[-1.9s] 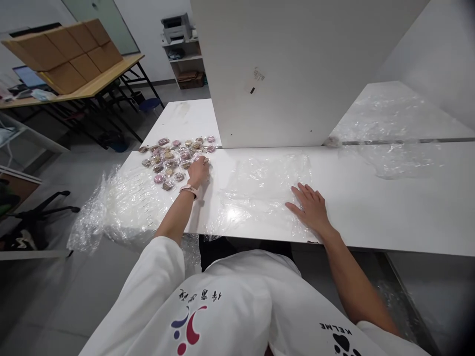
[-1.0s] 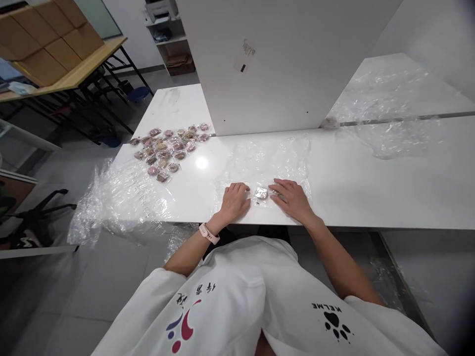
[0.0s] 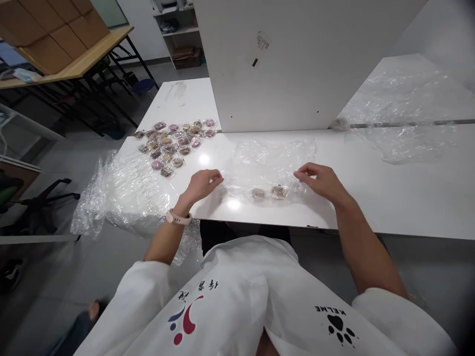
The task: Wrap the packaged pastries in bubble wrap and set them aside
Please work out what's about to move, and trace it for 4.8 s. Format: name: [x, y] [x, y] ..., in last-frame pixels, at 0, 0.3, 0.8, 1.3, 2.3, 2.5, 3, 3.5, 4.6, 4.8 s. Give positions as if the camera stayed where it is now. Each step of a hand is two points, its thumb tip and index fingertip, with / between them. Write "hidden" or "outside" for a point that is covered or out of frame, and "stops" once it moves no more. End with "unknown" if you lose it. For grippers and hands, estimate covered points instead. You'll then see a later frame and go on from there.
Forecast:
bubble wrap sheet: [267, 173] [267, 163] [268, 160] [266, 181] [265, 169] [271, 160] [289, 187] [335, 138] [356, 141] [356, 141]
bubble wrap sheet: [412, 143] [412, 143] [412, 143] [412, 143] [412, 143] [412, 143] [412, 143] [412, 143] [392, 174] [336, 191]
pale packaged pastry: [258, 194] [257, 172] [259, 170] [258, 182] [258, 166] hidden hidden hidden hidden hidden
golden packaged pastry: [279, 192] [275, 173] [273, 172] [273, 183] [272, 171] hidden hidden hidden hidden hidden
left hand: [223, 178]/[221, 181] [222, 166]/[227, 164] [257, 172]/[258, 166] [252, 183]/[256, 175] [248, 169]/[253, 157] [263, 161]/[269, 154] [283, 183]/[287, 186] [238, 200]/[238, 191] [239, 202]/[241, 193] [234, 189]/[235, 183]
right hand: [295, 173]/[299, 178] [285, 166]/[286, 168] [283, 177]/[278, 172] [280, 183]/[280, 172] [279, 177]/[280, 175] [276, 175]/[279, 175] [289, 191]/[287, 187] [347, 133]/[351, 132] [346, 185]/[342, 190] [271, 198]/[269, 197]

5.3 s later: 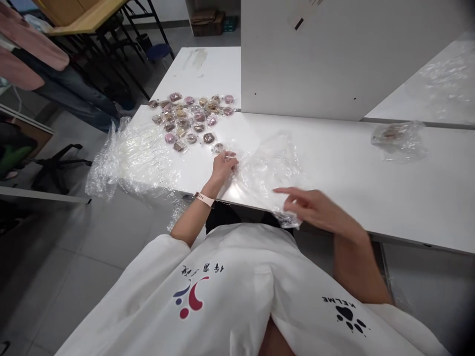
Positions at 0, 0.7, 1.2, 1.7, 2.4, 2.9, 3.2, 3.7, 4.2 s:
bubble wrap sheet: [266, 176] [279, 159] [287, 161] [309, 150] [309, 150] [320, 161] [321, 162] [330, 157] [321, 156]
pink packaged pastry: [218, 148] [218, 148] [218, 148] [217, 143] [245, 166] [269, 187] [269, 187] [273, 189] [279, 172]
dark brown packaged pastry: [209, 137] [209, 137] [209, 137] [205, 139] [242, 161] [276, 181] [276, 181] [277, 186] [282, 169]
left hand: [238, 159]/[235, 154] [245, 127]/[239, 115] [261, 203]/[256, 203] [227, 150]/[222, 139] [279, 187]/[285, 187] [239, 206]/[249, 194] [253, 179]/[247, 185] [272, 195]/[285, 181] [285, 167]/[278, 160]
right hand: [282, 200]/[272, 192] [351, 180]/[343, 187] [305, 162]/[305, 157] [252, 200]/[245, 187] [288, 218]/[282, 203] [293, 224]/[283, 211] [299, 200]/[295, 206] [298, 190]/[296, 176] [299, 174]/[301, 169]

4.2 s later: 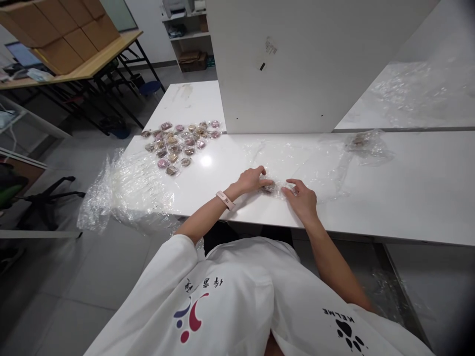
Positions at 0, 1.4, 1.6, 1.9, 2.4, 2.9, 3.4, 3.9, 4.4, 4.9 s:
bubble wrap sheet: [297, 173] [287, 176] [285, 179] [265, 172] [275, 175] [287, 178] [272, 169] [283, 170] [347, 166] [356, 107]
left hand: [272, 183]/[265, 177] [266, 194]/[272, 183] [267, 195]/[272, 184] [242, 194]/[238, 184] [263, 181]/[262, 181] [267, 190]/[272, 190] [266, 159]/[264, 155] [270, 177]/[275, 169] [275, 199]/[275, 180] [252, 200]/[253, 182]
right hand: [286, 189]/[287, 183] [296, 211]/[295, 201] [280, 195]/[279, 182] [260, 197]/[255, 186] [261, 195]/[258, 190] [277, 200]/[279, 192] [272, 166]/[272, 160] [293, 168]/[295, 164] [333, 176]/[347, 168] [352, 102]/[355, 100]

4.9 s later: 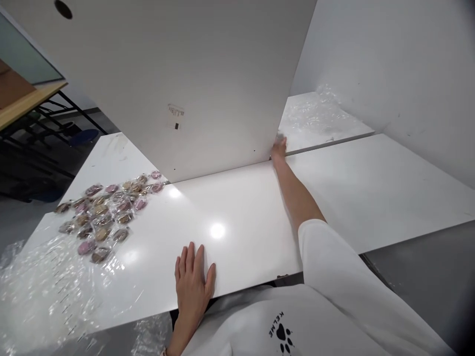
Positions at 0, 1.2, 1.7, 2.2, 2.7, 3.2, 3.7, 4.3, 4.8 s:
bubble wrap sheet: hidden [270, 233] [242, 239] [223, 240] [218, 278] [238, 225] stops
stack of bubble wrap sheets: [319, 117] [402, 344] [367, 271] [347, 229] stops
yellow packaged pastry: hidden hidden [149, 218] [149, 218] [149, 218] [149, 218] [149, 218] [158, 211] [222, 248]
left hand: [210, 264]/[204, 245] [222, 254]/[221, 232] [210, 256]/[198, 235] [170, 262]/[169, 268] [168, 277]/[170, 279] [162, 247]/[161, 243] [132, 244]/[136, 231] [160, 217]/[164, 209] [226, 264]/[235, 252]
right hand: [275, 136]/[278, 131] [241, 283]/[229, 293] unknown

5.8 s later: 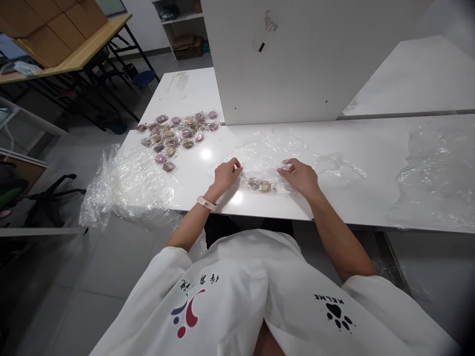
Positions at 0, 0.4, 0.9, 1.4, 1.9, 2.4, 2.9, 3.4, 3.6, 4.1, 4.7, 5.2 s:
bubble wrap sheet: [286, 165] [279, 167] [276, 167] [276, 168] [278, 169] [292, 172] [282, 170] [258, 167] [260, 174] [264, 167] [263, 173] [321, 171]
brown packaged pastry: [253, 184] [252, 183] [253, 183] [255, 176] [255, 173] hidden hidden hidden hidden hidden hidden hidden
yellow packaged pastry: [265, 186] [264, 185] [267, 184] [268, 176] hidden hidden hidden hidden hidden hidden hidden hidden
left hand: [239, 169]/[239, 170] [245, 192]/[253, 179] [243, 178]/[246, 176] [252, 169]/[251, 170] [220, 188]/[218, 188] [263, 175]/[266, 168] [268, 185]/[263, 167] [250, 190]/[258, 179] [252, 185]/[259, 173] [257, 165]/[256, 158] [264, 164]/[261, 169] [269, 183]/[267, 169]
right hand: [280, 168]/[283, 167] [264, 195]/[260, 181] [274, 179]/[275, 173] [277, 169]/[279, 175] [265, 185]/[257, 173] [267, 187]/[261, 179] [280, 174]/[276, 163] [256, 178]/[250, 176] [262, 188]/[256, 174] [272, 165]/[273, 160] [268, 166]/[265, 174] [323, 172]/[319, 172]

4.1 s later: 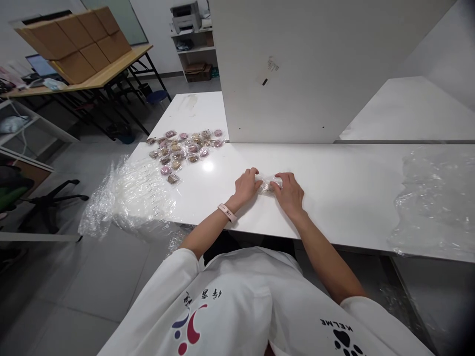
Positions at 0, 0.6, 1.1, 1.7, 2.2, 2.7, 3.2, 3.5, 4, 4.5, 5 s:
bubble wrap sheet: [266, 184] [266, 190] [323, 191] [356, 131] stops
bubble wrap sheet: hidden hidden hidden hidden outside [282, 198] [269, 193] [283, 195] [283, 190] [290, 198] [281, 192]
purple packaged pastry: hidden hidden hidden hidden hidden hidden [190, 162] [190, 162] [203, 171] hidden hidden
brown packaged pastry: hidden hidden hidden hidden hidden hidden hidden hidden [176, 166] [187, 160] [218, 178]
left hand: [259, 182]/[258, 175] [266, 181]/[263, 186] [271, 200]/[269, 186] [240, 208]/[241, 196] [242, 209]/[241, 198] [235, 187]/[241, 188] [213, 185]/[201, 178] [191, 168]/[190, 155] [200, 177]/[207, 172] [201, 160]/[201, 155] [261, 173]/[271, 162]
right hand: [274, 182]/[275, 178] [270, 184]/[267, 191] [324, 193]/[320, 192] [344, 129]/[352, 123] [402, 217]/[396, 216] [237, 237]/[237, 243] [294, 206]/[290, 196] [337, 187]/[325, 180] [295, 227]/[288, 226] [322, 228]/[319, 231] [299, 211]/[296, 200]

